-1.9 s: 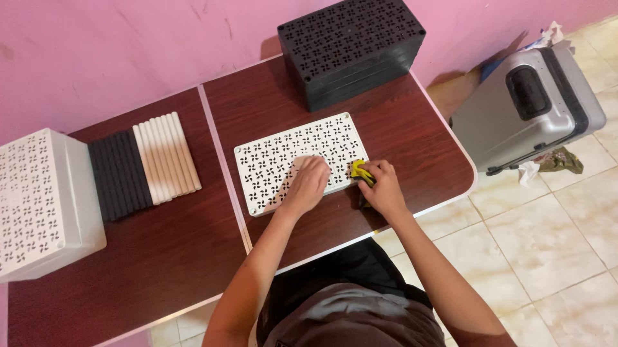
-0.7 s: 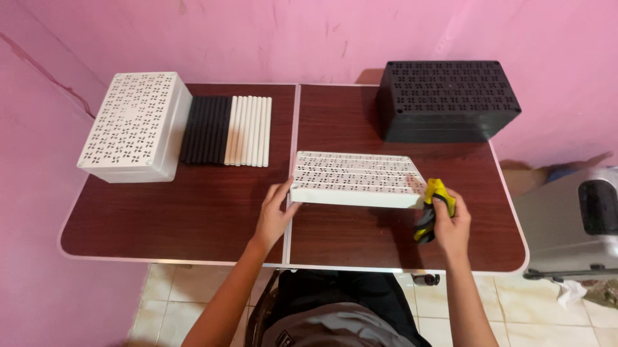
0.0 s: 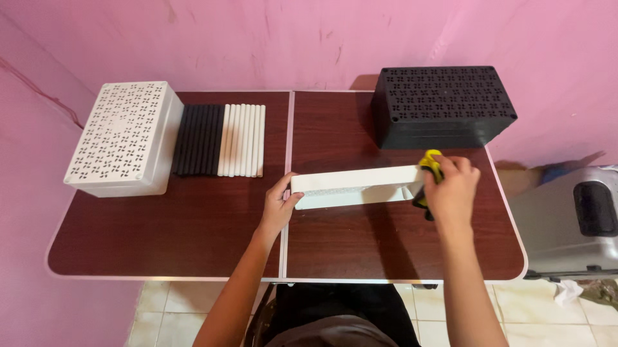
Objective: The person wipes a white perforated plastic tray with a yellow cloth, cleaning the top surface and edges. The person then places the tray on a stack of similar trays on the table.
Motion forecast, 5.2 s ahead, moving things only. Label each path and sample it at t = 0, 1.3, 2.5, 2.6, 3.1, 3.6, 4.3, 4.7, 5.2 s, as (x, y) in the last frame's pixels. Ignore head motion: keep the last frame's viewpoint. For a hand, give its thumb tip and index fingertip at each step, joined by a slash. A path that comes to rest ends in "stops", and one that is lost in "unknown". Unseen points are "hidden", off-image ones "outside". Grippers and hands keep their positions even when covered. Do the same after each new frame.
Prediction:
white perforated plastic tray: (357, 186) (375, 189) (368, 188) (368, 187) (367, 189) (365, 186) (367, 184) (366, 187) (373, 192)
yellow and black cloth: (430, 173) (317, 180) (296, 185) (309, 183) (312, 174) (326, 178) (306, 181) (339, 175) (311, 189)
right hand: (427, 175)/(435, 156) (317, 198)/(314, 180) (298, 200)/(291, 184) (313, 200)/(305, 184) (310, 189)/(309, 172) (330, 191)/(321, 175) (313, 200)/(300, 182) (339, 192)/(334, 168) (304, 208)/(306, 184)

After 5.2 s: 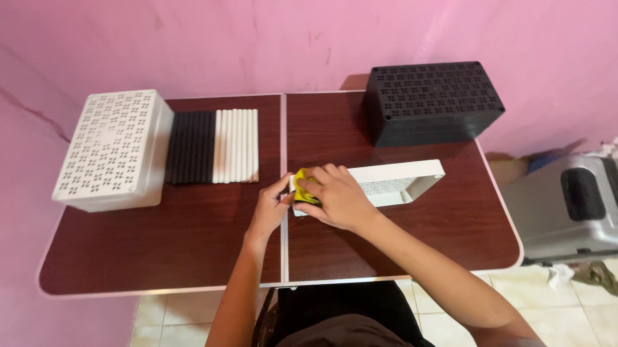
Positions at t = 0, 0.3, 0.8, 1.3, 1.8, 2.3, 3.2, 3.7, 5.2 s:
white perforated plastic tray: (367, 186) (363, 185) (367, 185) (366, 186) (360, 189) (363, 185) (372, 186) (368, 182) (364, 173)
yellow and black cloth: (306, 187) (336, 178) (298, 183) (307, 180) (365, 174) (337, 174) (426, 174) (439, 185) (439, 182)
left hand: (295, 193)/(291, 171) (301, 193)/(295, 172) (297, 192)/(298, 174) (300, 194)/(293, 173) (298, 194)/(292, 172) (297, 195)/(294, 175) (321, 180)/(307, 150) (407, 184)/(413, 161) (379, 163)/(376, 139)
right hand: (300, 207)/(301, 182) (338, 188)/(332, 175) (302, 202)/(293, 186) (313, 196)/(299, 182) (366, 185)/(361, 174) (339, 184)/(335, 171) (424, 173)/(425, 163) (444, 174)/(446, 166) (443, 168)/(444, 153)

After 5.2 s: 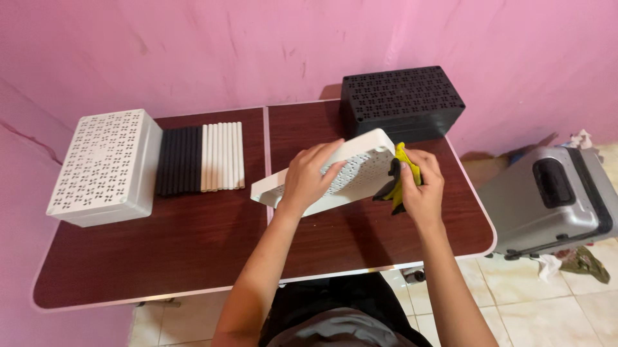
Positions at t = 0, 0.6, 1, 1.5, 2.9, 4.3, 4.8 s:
white perforated plastic tray: (333, 173) (299, 175) (297, 178) (304, 178) (303, 178) (302, 180) (307, 177)
yellow and black cloth: (402, 176) (286, 153) (245, 159) (346, 150) (335, 141) (278, 159) (258, 157)
left hand: (345, 163)/(341, 142) (255, 170)/(255, 148) (245, 167)/(255, 149) (254, 174)/(260, 157) (259, 171)/(265, 154) (264, 165)/(261, 147) (268, 163)/(268, 151)
right hand: (404, 163)/(403, 150) (284, 160)/(283, 146) (246, 167)/(240, 154) (343, 143)/(342, 133) (331, 139)/(331, 130) (273, 170)/(269, 152) (251, 159)/(249, 147)

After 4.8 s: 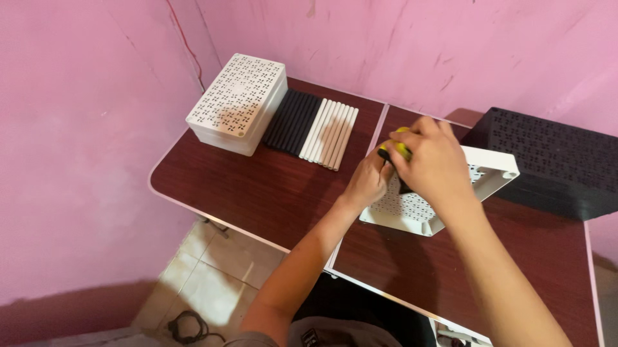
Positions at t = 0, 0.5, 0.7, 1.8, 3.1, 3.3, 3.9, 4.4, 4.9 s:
white perforated plastic tray: (425, 190) (427, 192) (435, 193) (433, 188) (433, 181) (434, 197) (436, 196) (445, 200) (451, 206)
yellow and black cloth: (398, 150) (485, 177) (513, 195) (462, 225) (516, 207) (486, 202) (534, 191) (466, 157) (538, 203)
left hand: (393, 160)/(397, 148) (399, 165)/(398, 146) (399, 167)/(400, 148) (401, 166)/(398, 146) (402, 147)/(404, 141) (406, 149)/(407, 143) (402, 159)/(402, 142) (410, 172)/(416, 151) (421, 183)/(425, 158)
right hand: (390, 149)/(394, 137) (481, 169)/(481, 156) (514, 174)/(514, 163) (477, 204)/(478, 197) (520, 200)/(527, 179) (489, 201)/(497, 177) (537, 194)/(550, 175) (462, 170)/(464, 150) (539, 191)/(548, 175)

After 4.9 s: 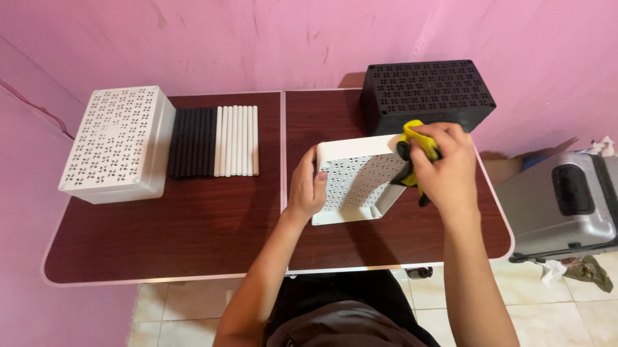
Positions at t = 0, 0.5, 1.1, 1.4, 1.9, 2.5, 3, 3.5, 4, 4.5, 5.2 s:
white perforated plastic tray: (357, 179) (358, 183) (382, 172) (393, 180) (358, 181) (368, 182) (362, 194) (366, 187) (362, 191) (367, 189) (371, 190)
yellow and black cloth: (416, 154) (425, 167) (437, 179) (413, 172) (399, 164) (302, 180) (416, 169) (354, 171) (397, 171) (437, 190) (335, 180)
left hand: (324, 169)/(321, 143) (395, 168)/(382, 134) (439, 155)/(433, 129) (366, 166)/(362, 141) (299, 184)/(296, 166) (300, 196)/(302, 178) (306, 200)/(301, 176) stops
right hand: (414, 144)/(416, 128) (434, 150)/(434, 137) (441, 164)/(444, 144) (408, 171)/(405, 149) (399, 174)/(398, 155) (301, 197)/(296, 182) (413, 181)/(411, 164) (341, 179)/(349, 165) (390, 182)/(391, 166) (444, 168)/(447, 160) (330, 193)/(329, 176)

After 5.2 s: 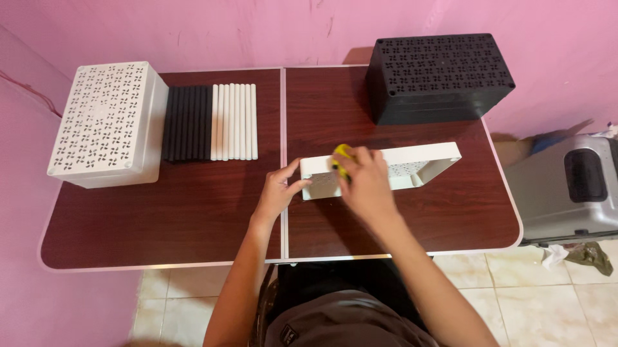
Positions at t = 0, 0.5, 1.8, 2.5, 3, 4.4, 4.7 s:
white perforated plastic tray: (379, 171) (376, 172) (375, 178) (365, 177) (358, 169) (353, 175) (358, 175)
yellow and black cloth: (342, 161) (380, 157) (423, 163) (419, 163) (308, 165) (413, 157) (420, 154)
left hand: (311, 181)/(304, 156) (311, 181)/(305, 156) (374, 155)/(371, 155) (307, 177)/(304, 143) (285, 186)/(282, 163) (281, 181)/(278, 159) (284, 181)/(280, 155)
right hand: (337, 175)/(336, 156) (372, 162)/(378, 148) (413, 170)/(415, 155) (411, 166)/(412, 151) (302, 182)/(301, 160) (413, 159)/(420, 138) (415, 163)/(416, 147)

